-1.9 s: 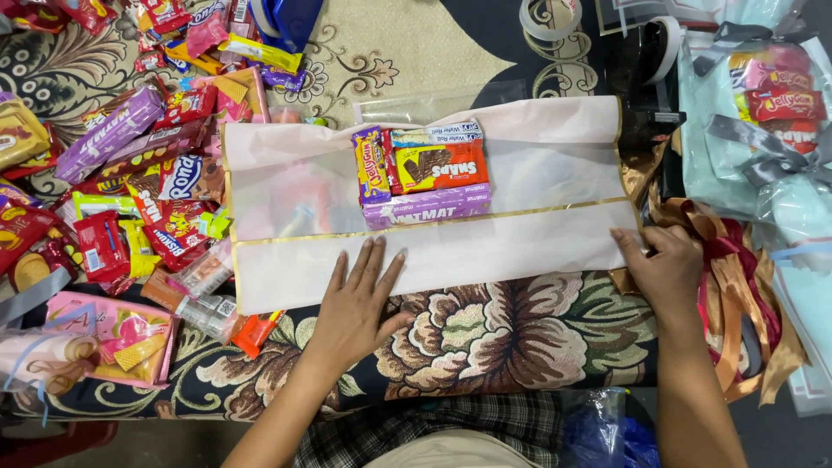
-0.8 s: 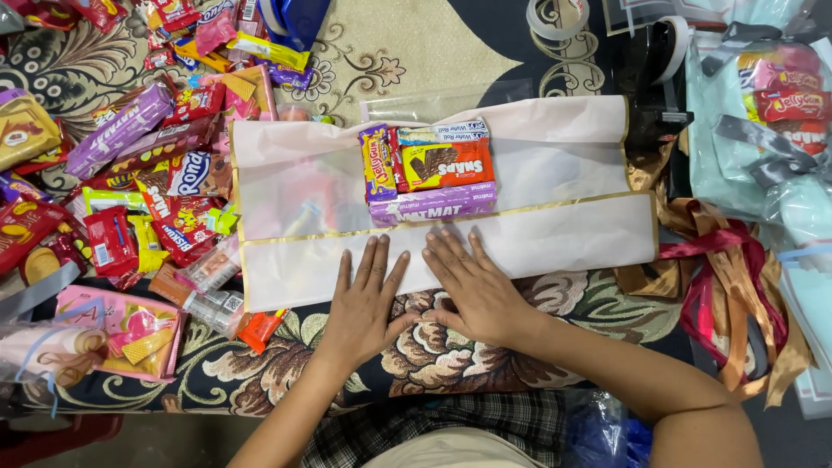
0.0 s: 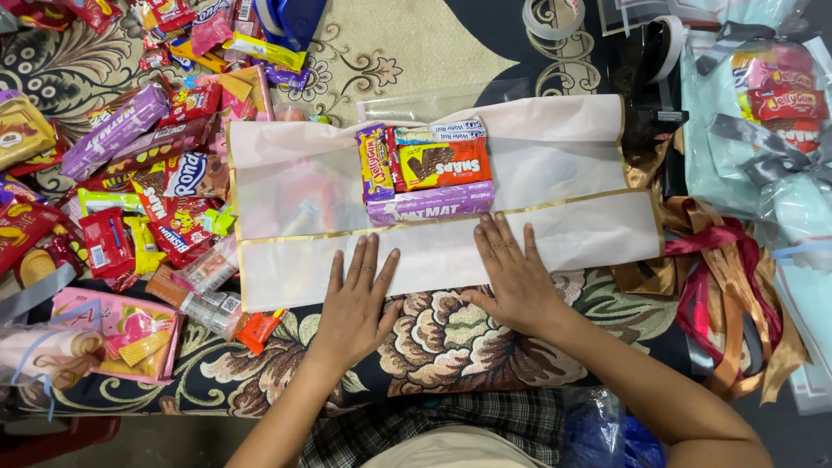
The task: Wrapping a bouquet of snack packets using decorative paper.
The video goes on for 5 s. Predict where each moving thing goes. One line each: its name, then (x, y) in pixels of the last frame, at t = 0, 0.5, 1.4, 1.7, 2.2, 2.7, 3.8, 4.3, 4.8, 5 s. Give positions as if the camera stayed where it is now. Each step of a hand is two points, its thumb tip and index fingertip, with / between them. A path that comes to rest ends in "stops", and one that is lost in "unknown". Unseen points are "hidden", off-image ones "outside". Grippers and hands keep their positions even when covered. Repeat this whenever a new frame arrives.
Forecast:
pale pink gold-edged wrapping paper: (434, 199) (435, 199) (432, 186) (430, 180) (428, 182) (430, 185) (430, 183) (431, 180) (430, 173) (430, 170)
left hand: (402, 300)/(401, 251) (364, 297)/(376, 256) (331, 264)/(324, 263) (333, 243)/(320, 253) (332, 241)/(311, 250) (361, 270)/(386, 248) (377, 260)/(385, 243) (389, 241)/(385, 229) (396, 216)/(394, 217) (398, 211)/(396, 212)
right hand: (459, 294)/(475, 231) (503, 288)/(499, 237) (553, 237)/(562, 232) (550, 205)/(564, 221) (532, 209)/(565, 222) (532, 217)/(524, 210) (469, 270)/(467, 232) (472, 234)/(479, 228) (470, 216)/(484, 211) (470, 204)/(475, 195)

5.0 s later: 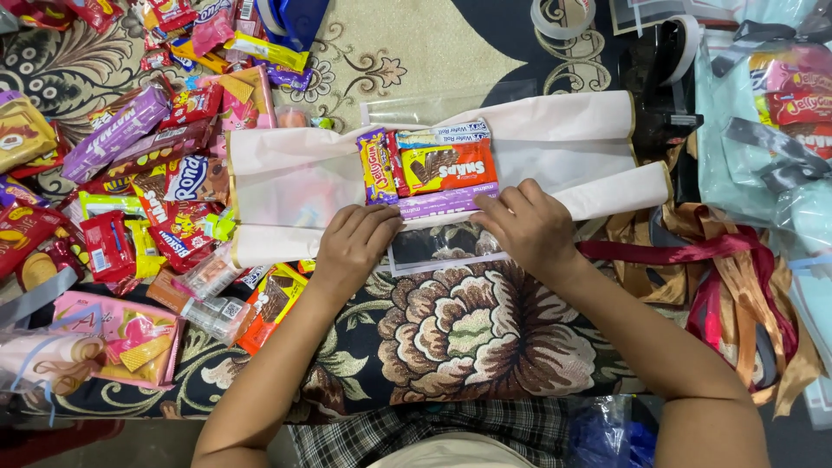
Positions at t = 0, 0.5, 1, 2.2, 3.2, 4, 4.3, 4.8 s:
left hand: (402, 218)/(400, 219) (394, 215)/(407, 208) (422, 224)/(418, 209) (440, 211)/(438, 201) (436, 211)/(444, 198) (443, 212)/(443, 195) stops
right hand: (475, 212)/(481, 202) (476, 202)/(476, 200) (475, 203)/(475, 202) (472, 201)/(468, 201) (494, 198)/(488, 195) (660, 109)/(660, 114) (726, 95)/(724, 102) (691, 98)/(688, 110)

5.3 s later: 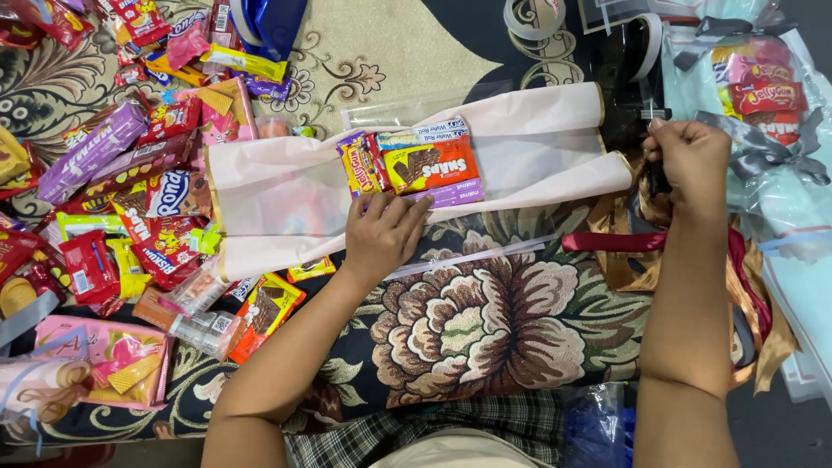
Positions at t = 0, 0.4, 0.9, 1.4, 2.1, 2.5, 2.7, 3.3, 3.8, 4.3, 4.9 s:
piece of clear tape: (653, 120) (642, 136) (473, 199) (439, 209) (439, 199) (439, 197) (440, 194) (439, 198) (439, 195) hidden hidden
left hand: (427, 215)/(427, 197) (427, 215)/(426, 197) (422, 213)/(425, 202) (422, 211)/(422, 198) (429, 215)/(435, 213) (428, 216)/(435, 210) (429, 215)/(433, 210) (428, 216)/(433, 209) (422, 212)/(430, 204) (417, 211)/(420, 198) (362, 220)/(362, 208)
right hand: (654, 122)/(650, 134) (643, 138)/(642, 149) (495, 212)/(469, 199) (463, 227)/(439, 210) (461, 216)/(437, 198) (465, 213)/(439, 191) (470, 203)/(441, 180) (464, 213)/(438, 196) (462, 216)/(436, 181) (462, 216)/(449, 218) (463, 219)/(460, 226)

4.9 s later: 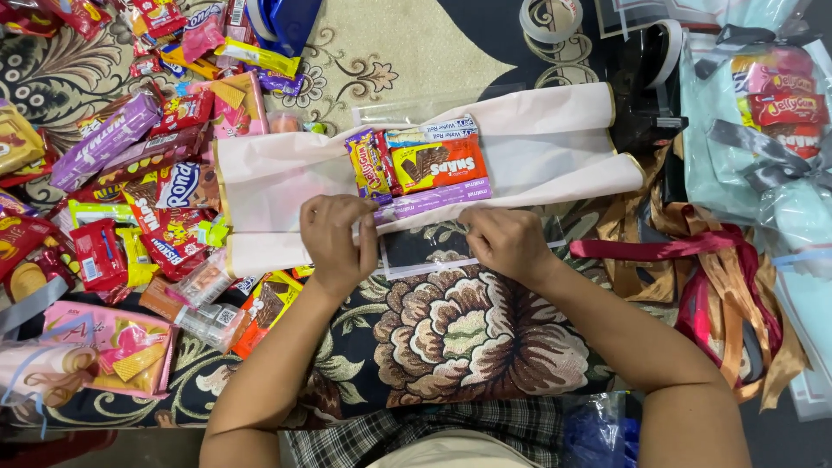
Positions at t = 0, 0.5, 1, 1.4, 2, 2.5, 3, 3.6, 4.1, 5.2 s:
pale pink gold-edged wrapping paper: (421, 174) (422, 173) (422, 172) (404, 212) (424, 227) (431, 222) stops
bundle of snack packets: (419, 168) (418, 166) (420, 168) (405, 199) (422, 210) (430, 208) stops
left hand: (371, 219)/(371, 208) (395, 222)/(379, 212) (382, 158)/(373, 110) (356, 204)/(352, 174) (358, 142)/(354, 129) (358, 141)/(369, 116) (382, 152)/(367, 117) (369, 134)/(373, 110) (356, 139)/(371, 107) (363, 141)/(391, 116)
right hand: (472, 222)/(469, 229) (476, 222)/(465, 222) (482, 222)/(474, 221) (474, 222)/(465, 215) (476, 165)/(470, 138) (462, 161)/(468, 127) (429, 156)/(421, 142) (409, 157)/(399, 143) (398, 156)/(386, 151) (395, 153)/(390, 153)

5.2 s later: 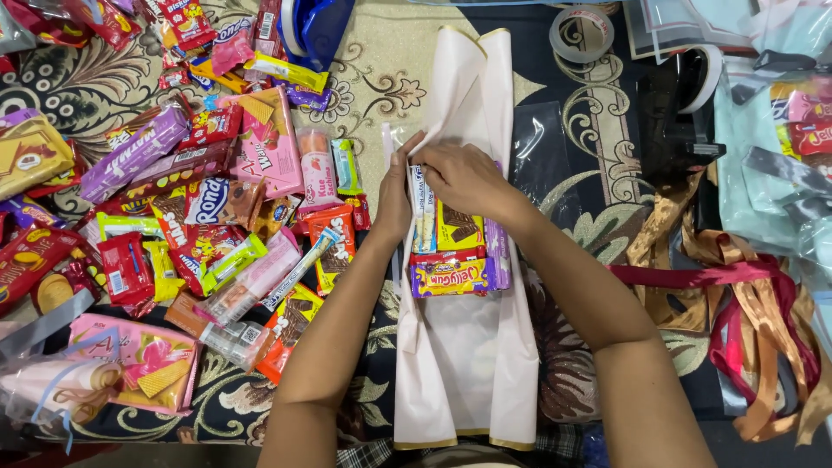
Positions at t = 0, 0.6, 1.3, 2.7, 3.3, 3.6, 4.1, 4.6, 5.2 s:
left hand: (394, 157)/(421, 132) (423, 167)/(421, 138) (419, 171)/(409, 135) (426, 172)/(427, 147) (428, 175)/(443, 161) (428, 174)/(442, 161) (423, 176)/(430, 148) (425, 176)/(437, 152) (416, 165)/(442, 163)
right hand: (425, 170)/(419, 168) (431, 172)/(421, 149) (427, 154)/(439, 153) (436, 161)/(442, 165) (470, 149)/(464, 151) (516, 164)/(530, 171) (493, 166)/(496, 135) (489, 171)/(469, 157) (481, 171)/(465, 161)

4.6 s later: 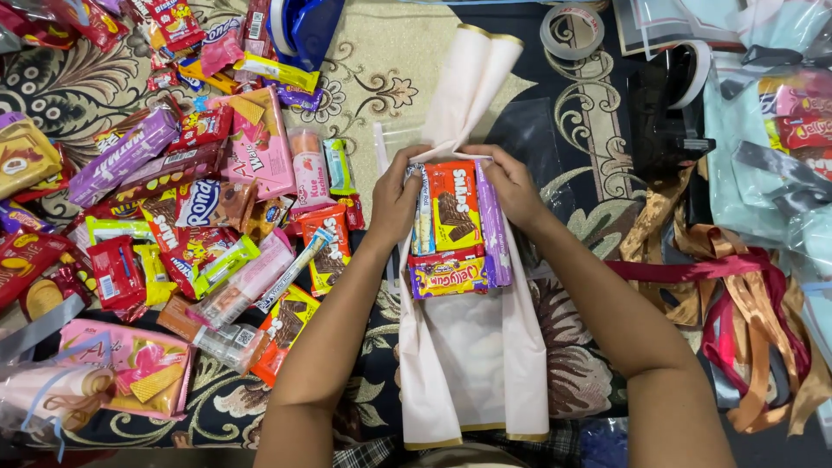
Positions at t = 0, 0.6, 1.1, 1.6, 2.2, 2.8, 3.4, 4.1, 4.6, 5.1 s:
pale pink gold-edged wrapping paper: (463, 243) (462, 244) (464, 249) (466, 252) (465, 256) (446, 217) (461, 192) stops
bundle of snack packets: (458, 229) (457, 232) (459, 237) (459, 239) (459, 241) (445, 198) (448, 184) stops
left hand: (417, 176)/(428, 151) (408, 164)/(434, 162) (404, 160)/(437, 163) (428, 162)/(460, 139) (440, 163)/(449, 160) (376, 149)/(363, 141) (377, 214)/(371, 199) (386, 230)/(393, 203) (388, 235)/(384, 222) (388, 230)/(385, 225)
right hand: (481, 169)/(460, 155) (472, 169)/(456, 160) (470, 177)/(457, 176) (472, 175)/(455, 181) (475, 168)/(466, 153) (482, 293)/(477, 171) (506, 230)/(483, 171) (485, 231)/(476, 186) (486, 229)/(477, 185) (448, 248)/(449, 202)

